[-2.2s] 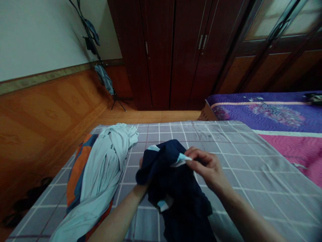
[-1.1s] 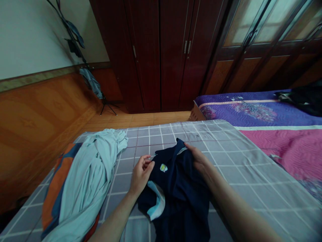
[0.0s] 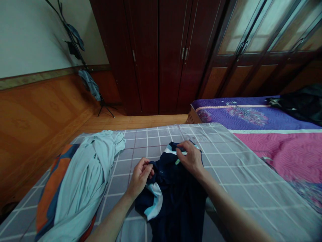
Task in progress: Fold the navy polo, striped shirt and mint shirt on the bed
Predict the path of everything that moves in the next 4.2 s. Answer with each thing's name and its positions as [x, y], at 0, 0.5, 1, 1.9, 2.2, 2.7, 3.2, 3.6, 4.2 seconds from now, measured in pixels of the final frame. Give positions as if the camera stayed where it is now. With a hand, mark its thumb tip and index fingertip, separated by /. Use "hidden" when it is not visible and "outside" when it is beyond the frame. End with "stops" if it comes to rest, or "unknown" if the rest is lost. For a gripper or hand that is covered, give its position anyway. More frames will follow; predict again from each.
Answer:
navy polo shirt: [175, 195] [171, 204] [172, 205] [168, 203] [173, 196] [179, 197] [170, 179] [155, 150] [124, 175]
left hand: [152, 164]/[151, 165] [154, 168]/[156, 171] [160, 173]/[157, 177] [141, 159]/[141, 161] [152, 168]/[152, 156] [166, 148]/[166, 152] [156, 111]/[155, 116] [108, 82]/[109, 83] unknown
right hand: [176, 151]/[176, 149] [158, 170]/[162, 173] [176, 163]/[176, 164] [180, 165]/[178, 166] [189, 164]/[185, 163] [204, 176]/[195, 167] [167, 187]/[173, 164] [190, 134]/[187, 141] [192, 174]/[221, 111]

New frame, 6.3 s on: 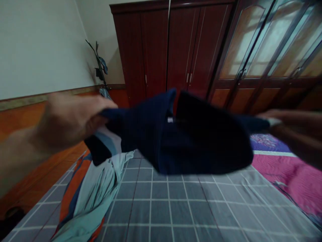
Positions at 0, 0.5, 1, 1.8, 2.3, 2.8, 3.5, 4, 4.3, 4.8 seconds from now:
navy polo shirt: [174, 138] [163, 199] [165, 213] [162, 203] [161, 184] [161, 178] [162, 179] [162, 184] [162, 191] [161, 194]
left hand: [114, 115]/[112, 109] outside outside [135, 155]/[134, 154] [132, 153]/[132, 150] [134, 153]/[132, 150] [131, 154]/[132, 150] [134, 154]/[132, 148] [134, 154]/[133, 149] [137, 146]/[138, 141]

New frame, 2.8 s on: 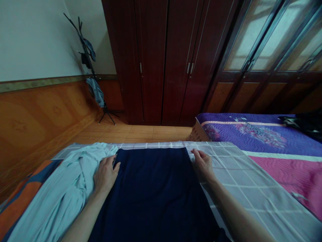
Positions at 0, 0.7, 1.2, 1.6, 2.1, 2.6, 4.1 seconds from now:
navy polo shirt: [153, 200] [154, 203] [154, 211] [154, 220] [153, 222] [152, 208] [152, 201]
left hand: [118, 162]/[116, 156] [114, 162]/[115, 156] [118, 163]/[115, 154] [117, 163]/[116, 155] [123, 151]/[124, 144] [128, 151]/[127, 148] [124, 149]/[124, 144]

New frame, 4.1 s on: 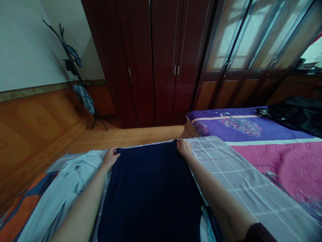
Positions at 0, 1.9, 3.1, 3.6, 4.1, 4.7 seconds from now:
navy polo shirt: [151, 198] outside outside [156, 230] [156, 228] [149, 221]
left hand: [119, 153]/[119, 149] outside unknown

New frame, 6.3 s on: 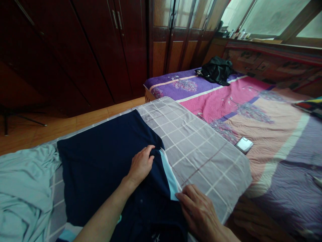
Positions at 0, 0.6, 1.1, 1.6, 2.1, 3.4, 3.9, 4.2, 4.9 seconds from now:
navy polo shirt: [115, 175] [114, 175] [115, 174] [118, 173] [118, 173] [127, 174] [126, 169] [123, 167] [126, 165]
left hand: [152, 156]/[156, 147] [158, 168]/[159, 149] [152, 161]/[160, 149] [156, 162]/[162, 145] [154, 158]/[158, 144] outside outside outside outside
right hand: [184, 201]/[176, 200] [183, 204]/[177, 205] [173, 182]/[173, 185] [170, 142]/[171, 146] [168, 142]/[169, 143] outside outside outside unknown

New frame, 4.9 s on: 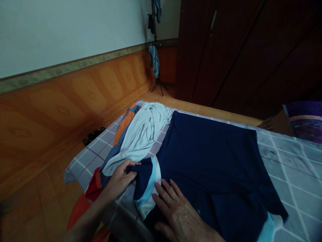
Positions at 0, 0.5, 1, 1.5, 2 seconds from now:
left hand: [136, 172]/[137, 170] [137, 168]/[136, 167] [158, 187]/[163, 181] [140, 210]/[151, 199] [145, 216]/[159, 213]

